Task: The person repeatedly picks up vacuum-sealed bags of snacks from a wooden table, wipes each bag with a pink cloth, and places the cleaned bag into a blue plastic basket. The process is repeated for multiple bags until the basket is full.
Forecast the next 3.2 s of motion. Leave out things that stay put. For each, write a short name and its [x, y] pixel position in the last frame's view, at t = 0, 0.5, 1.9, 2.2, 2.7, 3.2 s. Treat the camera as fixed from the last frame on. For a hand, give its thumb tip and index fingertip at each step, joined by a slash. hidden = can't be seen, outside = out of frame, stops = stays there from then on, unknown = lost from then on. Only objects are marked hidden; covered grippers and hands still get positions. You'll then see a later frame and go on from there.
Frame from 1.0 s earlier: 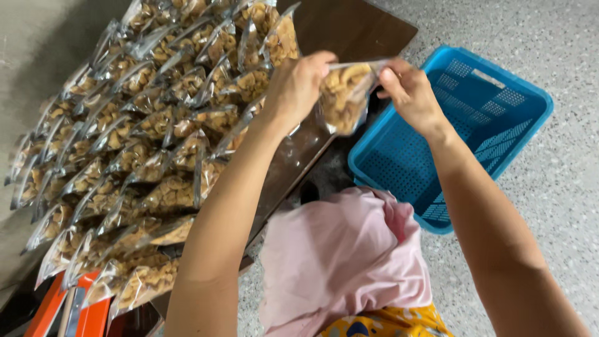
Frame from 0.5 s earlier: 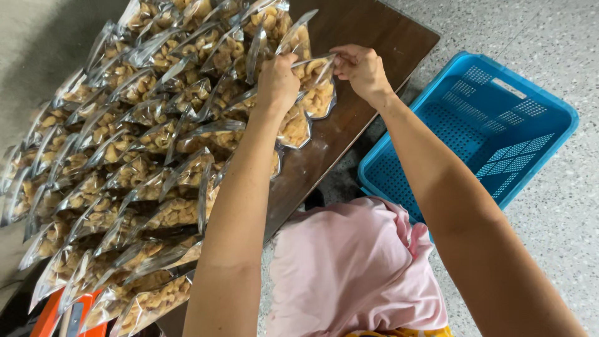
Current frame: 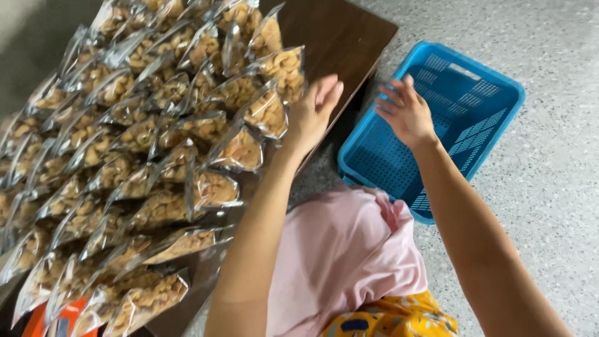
blue plastic basket: [434, 131] [433, 144] [467, 86] [422, 87] [290, 153] [244, 320]
left hand: [338, 89]/[333, 77] [361, 141]/[353, 134] [354, 57]/[335, 65] [299, 66]/[277, 80] [101, 235]/[77, 225] outside
right hand: [411, 82]/[392, 84] [475, 182]/[485, 185] [558, 75]/[558, 74] [511, 42]/[509, 40] [356, 42]/[356, 41] [235, 160]/[235, 146]

